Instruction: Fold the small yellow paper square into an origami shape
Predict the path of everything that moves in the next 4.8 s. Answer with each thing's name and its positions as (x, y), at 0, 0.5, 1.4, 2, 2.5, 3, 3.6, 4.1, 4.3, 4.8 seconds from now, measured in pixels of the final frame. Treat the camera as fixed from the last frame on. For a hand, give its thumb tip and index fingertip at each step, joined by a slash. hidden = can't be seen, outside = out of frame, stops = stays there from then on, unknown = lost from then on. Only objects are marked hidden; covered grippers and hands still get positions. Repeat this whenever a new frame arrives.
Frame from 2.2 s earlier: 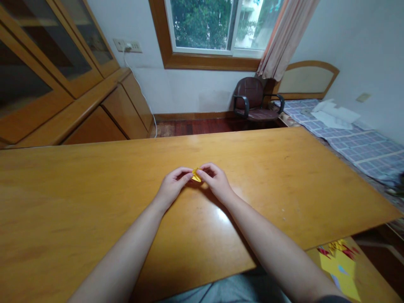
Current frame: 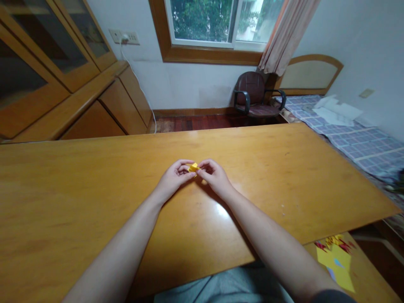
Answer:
left hand: (196, 175)/(193, 164) (197, 176)/(195, 167) (198, 177)/(195, 168) (197, 175)/(195, 168) (195, 171)/(193, 170) (192, 169)/(190, 167) (193, 170)/(191, 169) (195, 171)/(191, 171) (194, 171)/(190, 171) (191, 167)/(188, 168)

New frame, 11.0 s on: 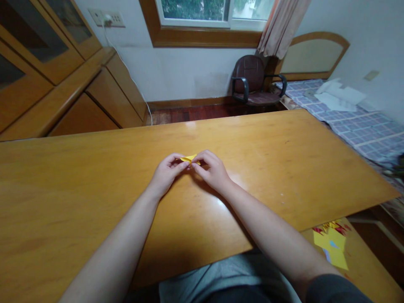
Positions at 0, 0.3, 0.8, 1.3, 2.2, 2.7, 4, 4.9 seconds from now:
small folded yellow paper: (190, 159) (190, 159) (190, 161) (190, 162) (193, 163) (192, 163) (192, 166) (192, 168)

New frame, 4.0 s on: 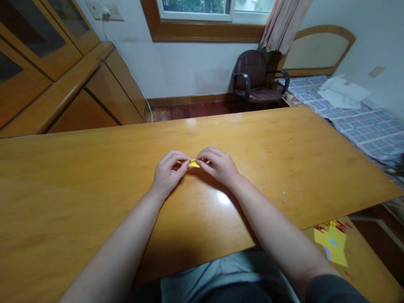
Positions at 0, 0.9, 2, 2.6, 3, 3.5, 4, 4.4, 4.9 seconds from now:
left hand: (189, 162)/(190, 163) (191, 165)/(192, 165) (194, 168)/(194, 162) (193, 166)/(193, 162) (192, 165)/(191, 163) (191, 164)/(191, 161) (192, 164)/(188, 153) (191, 163)/(187, 153) (192, 165)/(189, 159)

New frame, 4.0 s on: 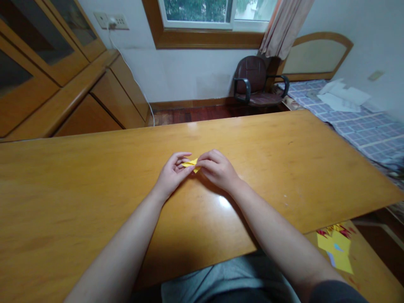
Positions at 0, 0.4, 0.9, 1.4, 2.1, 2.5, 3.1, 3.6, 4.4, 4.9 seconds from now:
left hand: (194, 167)/(190, 156) (193, 167)/(190, 157) (194, 168)/(191, 162) (193, 164)/(192, 164) (191, 162)/(190, 163) (190, 162)/(189, 160) (192, 165)/(189, 164) (190, 163)/(189, 164) (194, 166)/(192, 164) (193, 166)/(192, 165)
right hand: (202, 167)/(196, 168) (200, 166)/(197, 162) (198, 164)/(199, 159) (196, 167)/(195, 162) (199, 165)/(197, 163) (200, 163)/(199, 158) (197, 167)/(195, 165) (197, 167)/(196, 165) (195, 168)/(196, 166) (198, 167)/(200, 168)

